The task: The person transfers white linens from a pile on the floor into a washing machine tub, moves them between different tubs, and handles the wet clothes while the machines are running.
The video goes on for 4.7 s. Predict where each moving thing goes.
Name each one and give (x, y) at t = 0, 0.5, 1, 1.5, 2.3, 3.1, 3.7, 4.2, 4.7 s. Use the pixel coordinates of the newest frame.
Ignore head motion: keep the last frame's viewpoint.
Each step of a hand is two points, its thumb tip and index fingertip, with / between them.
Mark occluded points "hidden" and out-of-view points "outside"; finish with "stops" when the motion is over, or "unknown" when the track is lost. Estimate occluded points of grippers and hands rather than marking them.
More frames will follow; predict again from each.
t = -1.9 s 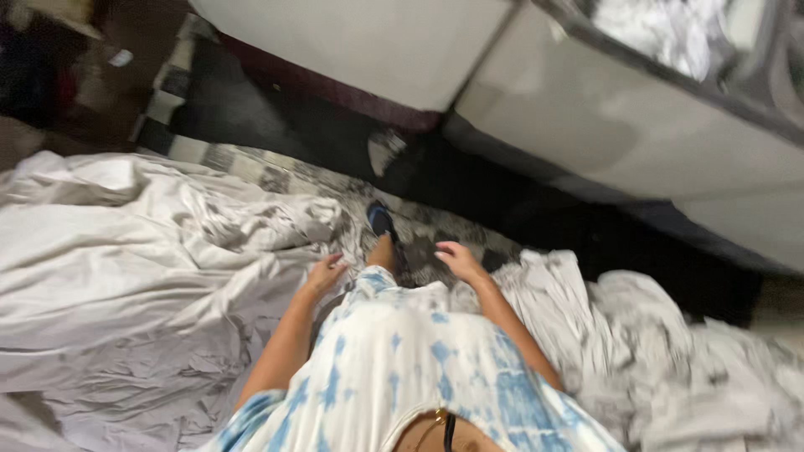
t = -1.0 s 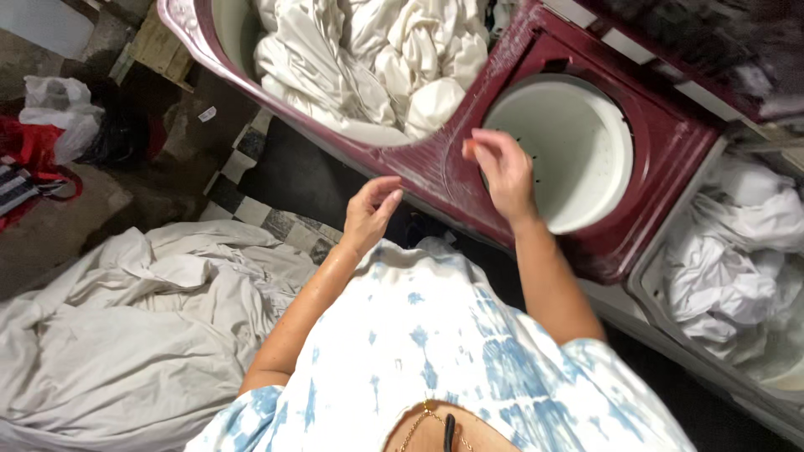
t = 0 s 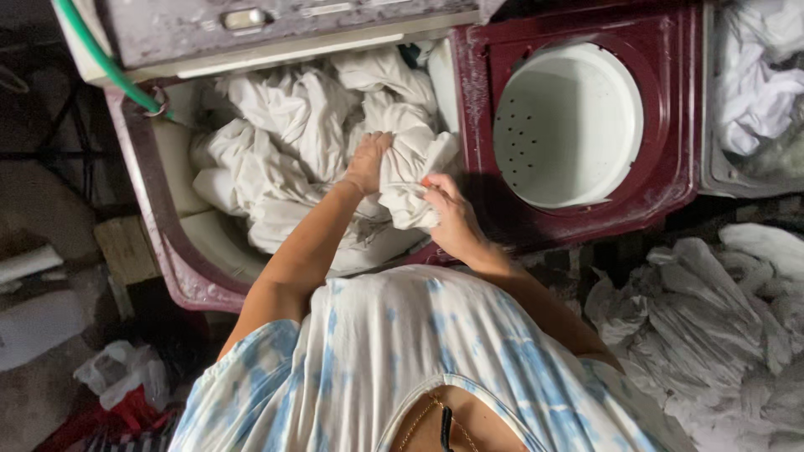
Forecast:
wet white sheet: (408, 169) (414, 172) (510, 134) (452, 150) (410, 163) (443, 164) (434, 147) (467, 148) (465, 148)
left hand: (396, 172)/(395, 142) (382, 208)/(381, 160) (583, 208)/(580, 146) (367, 117)/(362, 127) (349, 211)/(339, 215) (376, 152)/(373, 156) (376, 219)/(360, 226) (371, 229)/(374, 222) (374, 156)/(328, 134)
right hand: (426, 215)/(421, 192) (422, 179)/(455, 125) (587, 134)/(595, 125) (418, 202)/(419, 152) (420, 185)/(419, 179) (483, 95)/(486, 83) (401, 205)/(374, 176) (404, 209)/(395, 209) (409, 104)/(415, 79)

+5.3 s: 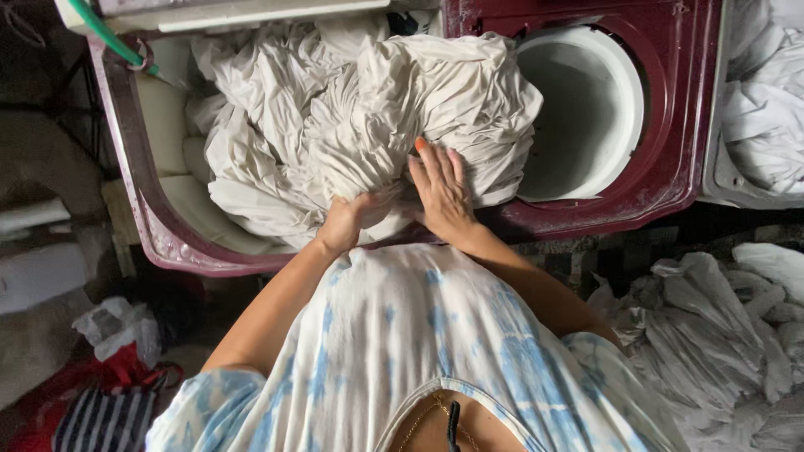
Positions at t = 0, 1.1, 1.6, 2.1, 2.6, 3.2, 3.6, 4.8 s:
wet white sheet: (433, 119) (467, 117) (454, 109) (478, 128) (487, 121) (498, 123) stops
wet white sheet: (270, 88) (270, 88) (270, 88) (270, 88) (287, 97) (288, 93) (297, 104) (288, 100)
left hand: (371, 193)/(380, 180) (394, 150)/(380, 150) (336, 148)/(338, 161) (375, 95)/(370, 96) (319, 194)/(313, 181) (369, 124)/(370, 87) (363, 78)/(360, 75) (377, 87)/(368, 72)
right hand: (420, 191)/(411, 154) (560, 113)/(646, 95) (355, 122)/(346, 101) (377, 156)/(374, 141) (401, 181)/(402, 180) (403, 167)/(407, 161) (390, 159)/(386, 131) (401, 183)/(406, 169)

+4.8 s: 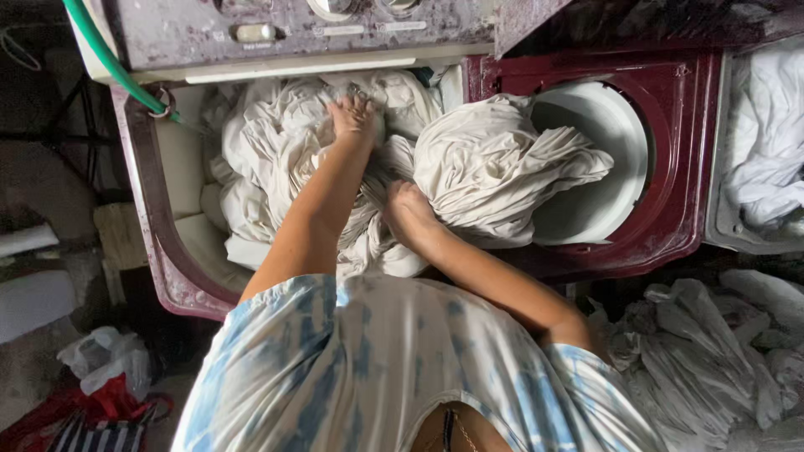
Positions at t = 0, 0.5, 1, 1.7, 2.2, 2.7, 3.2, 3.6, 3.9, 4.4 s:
wet white sheet: (492, 166) (495, 157) (473, 154) (449, 150) (441, 140) (452, 141) (460, 143) (461, 144) (452, 123) (462, 150)
wet white sheet: (295, 138) (287, 169) (344, 165) (344, 165) (260, 117) (256, 125) (265, 133) (281, 127) (283, 117) (306, 148)
left hand: (374, 115)/(365, 99) (249, 149)/(233, 147) (364, 185)/(359, 169) (407, 199)/(400, 173) (356, 89)/(332, 62) (306, 161)/(302, 150) (288, 174)/(282, 179) (351, 179)/(352, 145) (359, 180)/(355, 158) (424, 228)/(418, 194)
right hand: (396, 213)/(401, 199) (390, 188)/(402, 181) (360, 187)/(368, 182) (425, 185)/(428, 191) (471, 130)/(488, 108) (341, 161)/(339, 137) (343, 171)/(340, 167) (353, 184)/(350, 177) (350, 185)/(348, 178) (438, 206)/(435, 203)

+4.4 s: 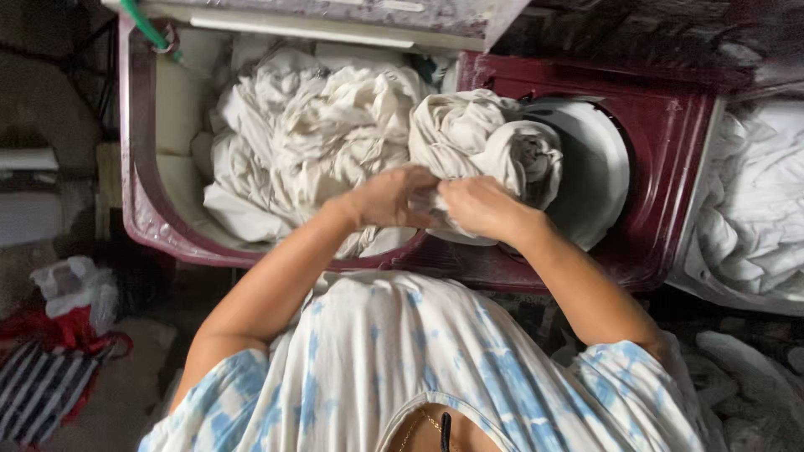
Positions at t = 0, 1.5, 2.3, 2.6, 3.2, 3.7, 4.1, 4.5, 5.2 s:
wet white sheet: (484, 151) (520, 174) (499, 162) (501, 165) (459, 158) (476, 162) (491, 175) (481, 183) (504, 178)
wet white sheet: (333, 126) (326, 116) (332, 101) (332, 101) (332, 101) (332, 101) (332, 101) (341, 104) (352, 117)
left hand: (435, 221)/(434, 188) (280, 106)/(263, 92) (426, 200)/(423, 187) (471, 211)/(460, 192) (395, 226)/(380, 162) (420, 208)/(426, 185) (563, 220)/(563, 175) (409, 125)/(405, 114) (325, 148)/(314, 135)
right hand: (451, 204)/(449, 201) (623, 190)/(622, 167) (477, 190)/(479, 186) (603, 202)/(618, 192) (432, 236)/(433, 161) (436, 168)/(431, 166) (565, 186)/(598, 163) (564, 181)/(571, 157) (435, 216)/(426, 164)

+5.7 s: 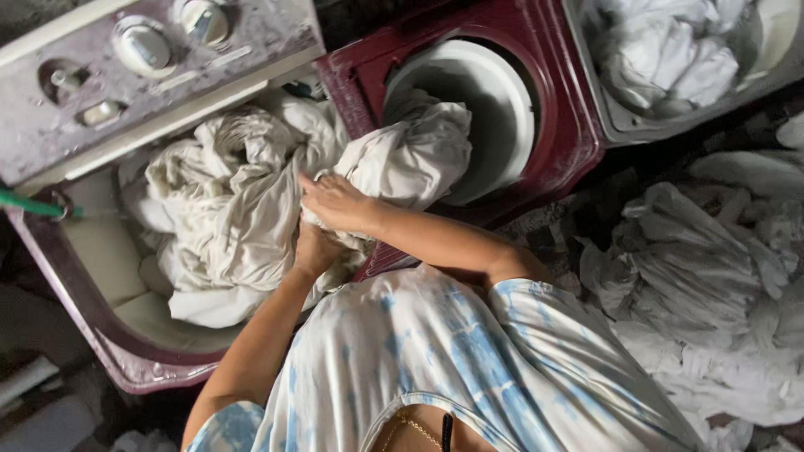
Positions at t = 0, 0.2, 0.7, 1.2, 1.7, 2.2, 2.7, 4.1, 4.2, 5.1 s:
wet white sheet: (396, 163) (410, 165) (411, 147) (408, 157) (391, 170) (353, 146) (368, 140) (377, 149) (418, 133) (429, 142)
left hand: (351, 240)/(326, 211) (352, 220)/(341, 200) (438, 120)/(409, 68) (341, 185)/(348, 191) (321, 218)/(328, 224) (397, 143)/(387, 156) (294, 194)/(336, 195) (314, 147)/(337, 144) (335, 131)/(359, 119) (327, 230)/(330, 222)
right hand: (322, 207)/(316, 202) (315, 212)/(317, 199) (455, 76)/(474, 56) (370, 252)/(345, 187) (327, 217)/(317, 203) (433, 135)/(425, 120) (324, 220)/(284, 158) (436, 151)/(433, 131) (481, 125)/(480, 112) (422, 187)/(424, 179)

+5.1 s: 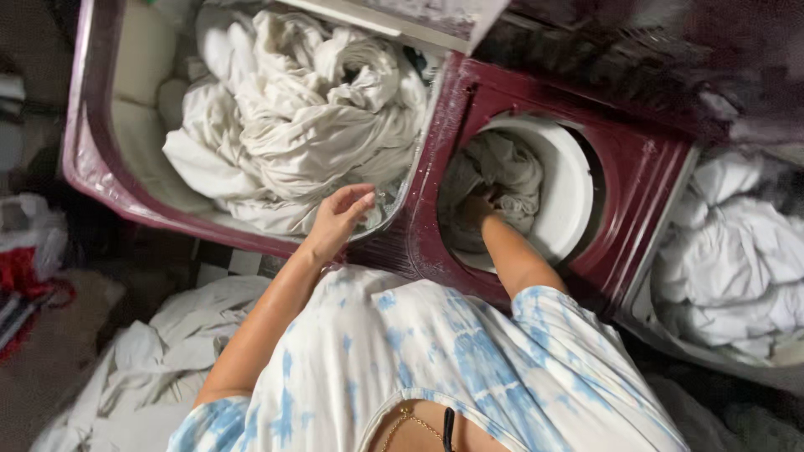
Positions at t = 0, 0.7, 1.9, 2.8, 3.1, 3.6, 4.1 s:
wet white sheet: (320, 107) (328, 116) (435, 137) (455, 116) (458, 134) (465, 140) (453, 130)
left hand: (369, 196)/(373, 189) (361, 189)/(361, 172) (320, 128)/(338, 160) (360, 109)/(382, 121) (369, 128)/(384, 132) (357, 139)/(372, 156) (370, 109)/(388, 119)
right hand: (455, 210)/(461, 204) (384, 204)/(380, 145) (559, 191)/(573, 183) (362, 108)/(362, 87) (457, 140)/(437, 117) (442, 116)/(439, 72) (367, 89)/(373, 73)

